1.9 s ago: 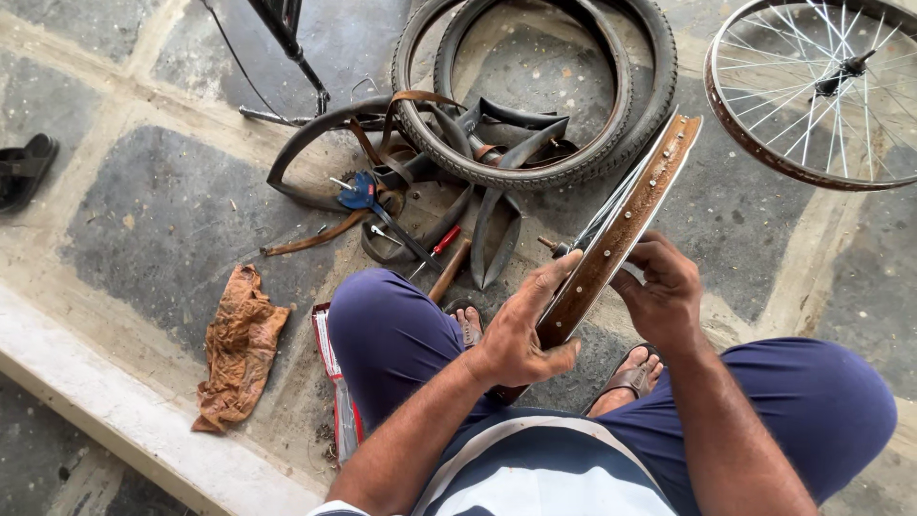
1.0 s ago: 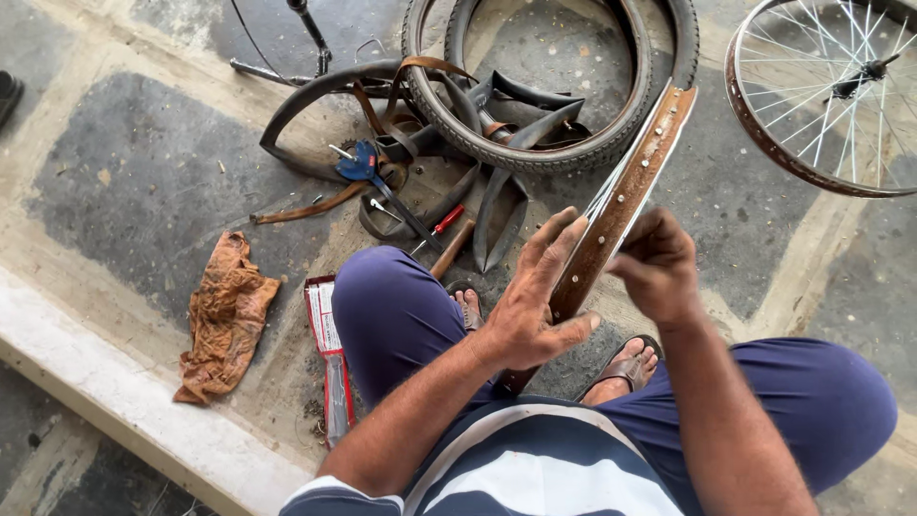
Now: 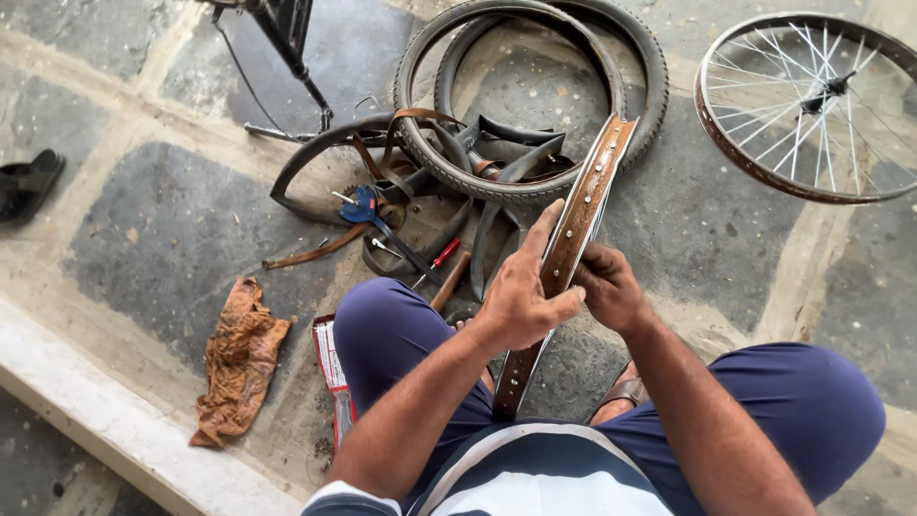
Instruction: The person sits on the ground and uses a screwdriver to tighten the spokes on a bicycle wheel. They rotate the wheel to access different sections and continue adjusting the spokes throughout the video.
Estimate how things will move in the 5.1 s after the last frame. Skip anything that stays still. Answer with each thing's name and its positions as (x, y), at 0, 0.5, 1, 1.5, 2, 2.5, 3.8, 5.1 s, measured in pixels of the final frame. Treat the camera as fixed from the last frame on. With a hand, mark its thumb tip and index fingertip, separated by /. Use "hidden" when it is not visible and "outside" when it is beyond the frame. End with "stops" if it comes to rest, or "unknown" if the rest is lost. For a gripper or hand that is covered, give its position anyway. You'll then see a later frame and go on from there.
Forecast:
rusty spoked bicycle wheel: (566, 262) (569, 261) (578, 256) (572, 261) (585, 260) (594, 266) (564, 259) (560, 258)
small metal wrench: hidden (586, 275) (593, 276) (602, 278) (611, 279) hidden (572, 290) hidden
left hand: (578, 295)/(552, 197) (573, 307)/(552, 210) (577, 316)/(564, 218) (541, 260)/(569, 241) (564, 260)/(593, 255) (563, 282)/(586, 263) (560, 313)/(542, 227) (567, 318)/(538, 232)
right hand: (570, 264)/(556, 258) (590, 280)/(587, 261) (589, 270)/(590, 247) (573, 283)/(577, 255) (576, 293)/(570, 254) (572, 274)/(594, 255) (570, 297)/(572, 274) (572, 281)/(580, 266)

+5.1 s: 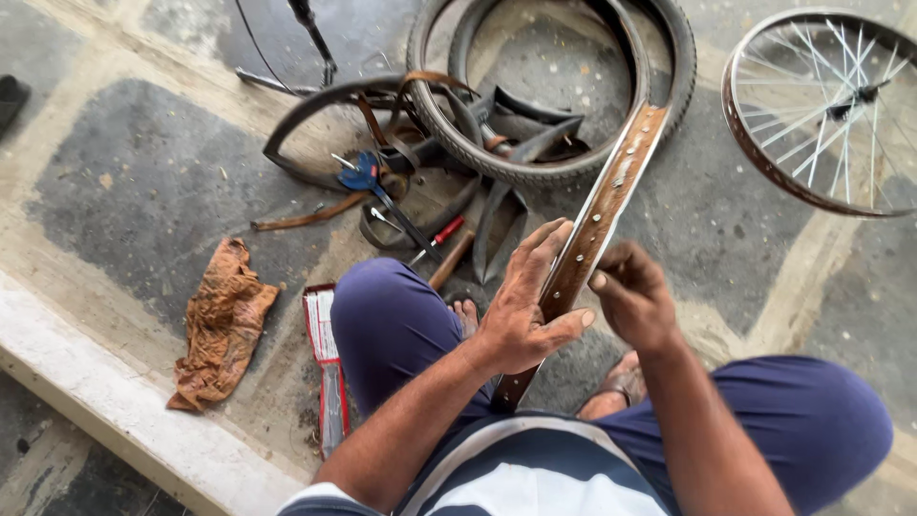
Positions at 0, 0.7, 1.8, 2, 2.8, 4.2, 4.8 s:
left hand: (585, 321)/(563, 227) (589, 317)/(563, 223) (590, 326)/(570, 231) (587, 325)/(567, 232) (591, 326)/(573, 234) (556, 264)/(593, 258) (571, 255)/(601, 261)
right hand: (591, 280)/(600, 265) (576, 257)/(595, 247) (564, 263)/(570, 234) (594, 279)/(574, 259) (591, 282)/(580, 246) (589, 267)/(600, 259) (581, 292)/(589, 251)

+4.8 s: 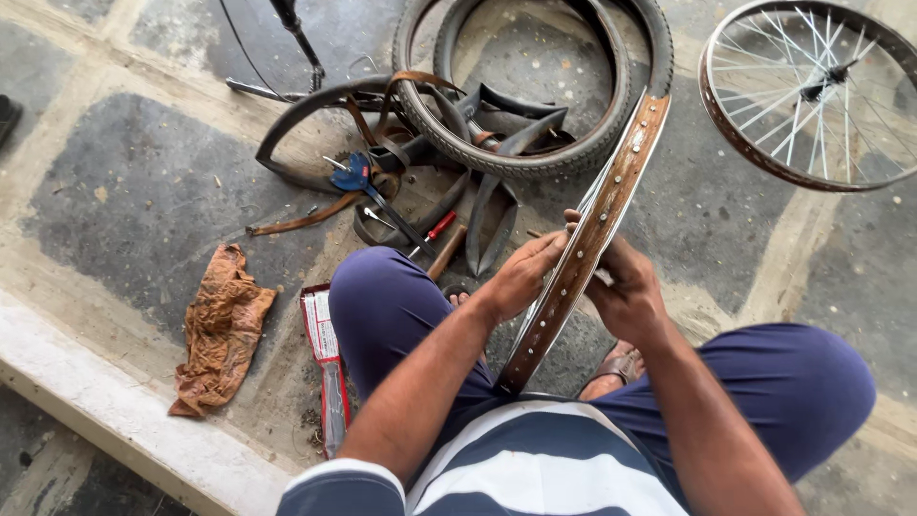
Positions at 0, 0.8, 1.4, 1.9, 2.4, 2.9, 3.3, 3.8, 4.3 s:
rusty spoked bicycle wheel: (585, 245) (585, 245) (587, 242) (583, 241) (569, 244) (563, 240) (570, 248) (568, 246) (573, 242)
left hand: (563, 240)/(593, 246) (552, 243)/(581, 253) (554, 255)/(576, 251) (600, 275)/(572, 182) (572, 285)/(551, 192) (593, 278)/(544, 181) (601, 274)/(552, 185) (595, 269)/(549, 182) (597, 280)/(556, 187)
right hand: (574, 276)/(580, 235) (571, 274)/(574, 233) (574, 284)/(566, 236) (585, 255)/(573, 247) (583, 244)/(580, 226) (554, 246)/(578, 215) (559, 230)/(558, 204) (558, 224)/(577, 221) (569, 248)/(558, 215)

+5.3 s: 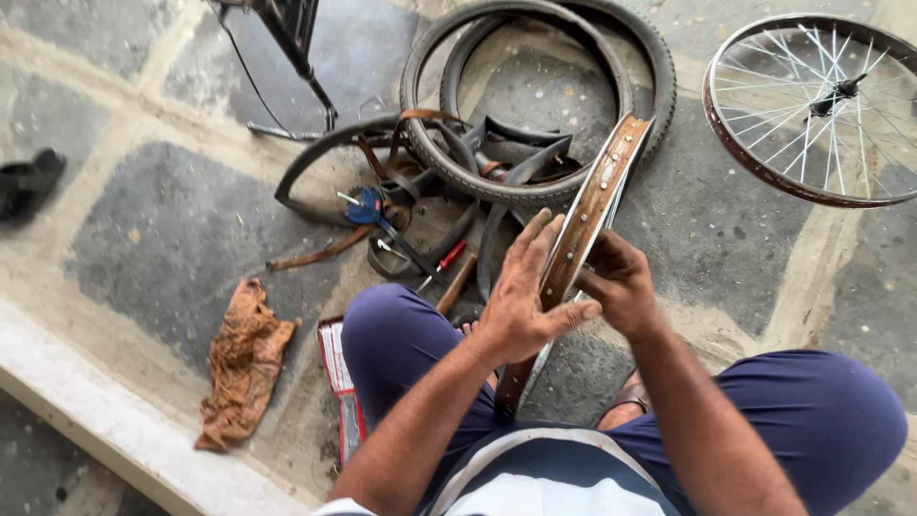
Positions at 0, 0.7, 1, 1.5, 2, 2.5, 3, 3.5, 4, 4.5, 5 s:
rusty spoked bicycle wheel: (575, 264) (591, 252) (585, 265) (588, 264) (589, 268) (582, 269) (583, 272) (576, 267) (560, 272) (571, 262) (573, 254)
small metal wrench: hidden hidden (623, 265) (625, 261) (627, 256) (622, 262) (615, 268) (607, 252) (599, 238) (595, 254) (591, 272)
left hand: (597, 313)/(552, 219) (589, 333)/(568, 235) (568, 251)/(592, 239) (577, 258)/(599, 238) (572, 248)/(595, 238) (566, 239)/(594, 242) (581, 241)/(608, 255) (562, 236)/(586, 246) (583, 275)/(555, 181) (583, 319)/(551, 228) (602, 320)/(554, 221)
right hand: (574, 266)/(569, 236) (610, 246)/(604, 221) (601, 257)/(611, 235) (586, 241)/(596, 221) (585, 240)/(603, 231) (586, 260)/(590, 234) (582, 278)/(576, 237) (572, 261)/(582, 243) (599, 248)/(604, 235) (583, 276)/(575, 247) (601, 253)/(595, 234)

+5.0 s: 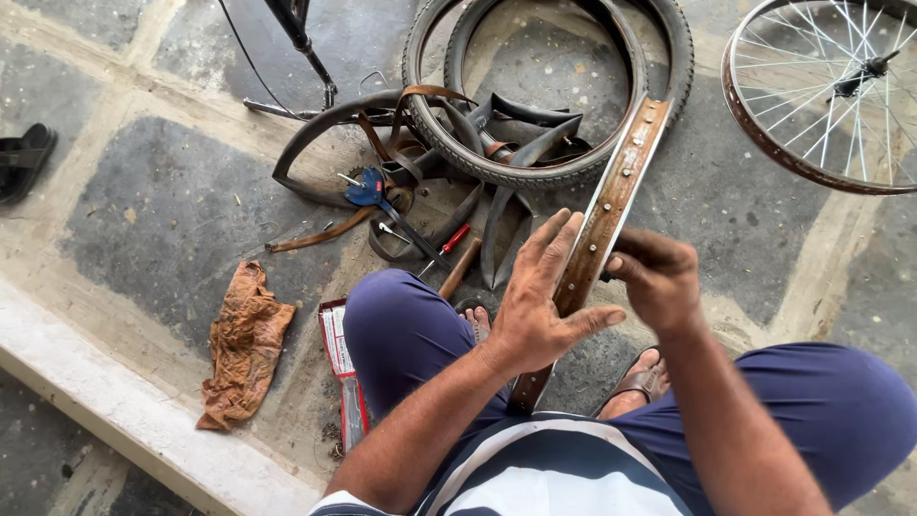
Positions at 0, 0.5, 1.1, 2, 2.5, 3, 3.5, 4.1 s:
rusty spoked bicycle wheel: (590, 252) (598, 248) (593, 251) (594, 255) (595, 258) (595, 257) (607, 262) (598, 268)
left hand: (619, 322)/(572, 218) (624, 326)/(582, 222) (618, 317)/(575, 214) (619, 320)/(577, 221) (619, 319)/(581, 221) (620, 317)/(569, 228) (620, 339)/(585, 301) (604, 241)/(626, 247)
right hand: (619, 252)/(613, 232) (578, 279)/(570, 266) (592, 250)/(606, 226) (583, 270)/(585, 242) (627, 267)/(594, 242) (622, 247)/(606, 232) (636, 249)/(625, 230) (607, 272)/(610, 237)

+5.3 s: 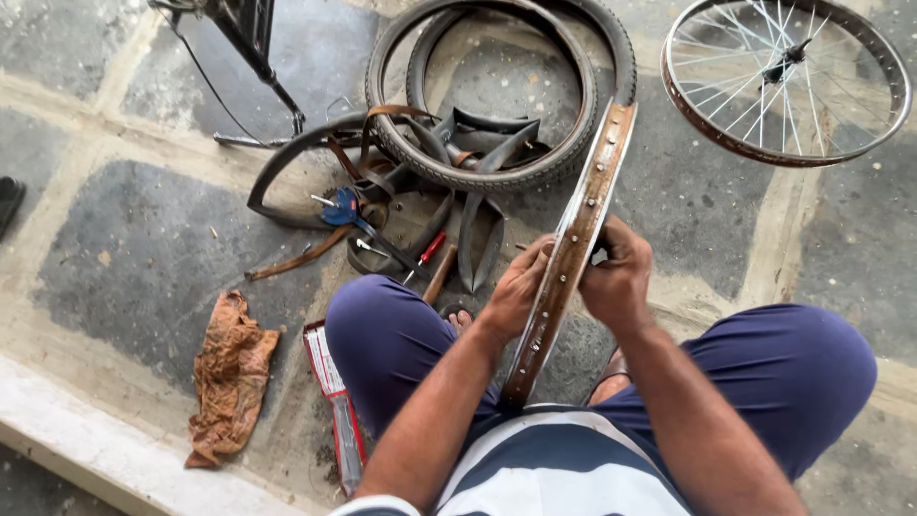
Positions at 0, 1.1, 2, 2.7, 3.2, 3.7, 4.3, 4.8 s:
rusty spoked bicycle wheel: (570, 254) (557, 256) (548, 246) (552, 244) (557, 243) (558, 245) (553, 247) (564, 251)
small metal wrench: (599, 255) hidden hidden hidden (583, 245) hidden hidden hidden
left hand: (545, 243)/(572, 237) (588, 245)/(563, 163) (583, 276)/(513, 194) (589, 276)/(518, 193) (592, 282)/(525, 192) (593, 281)/(528, 195) (582, 288)/(530, 198) (573, 314)/(540, 223)
right hand: (565, 233)/(568, 230) (569, 257)/(580, 224) (562, 232)/(558, 201) (554, 253)/(557, 221) (555, 230)/(576, 223) (561, 237)/(564, 204) (563, 246)/(548, 228) (581, 242)/(577, 225)

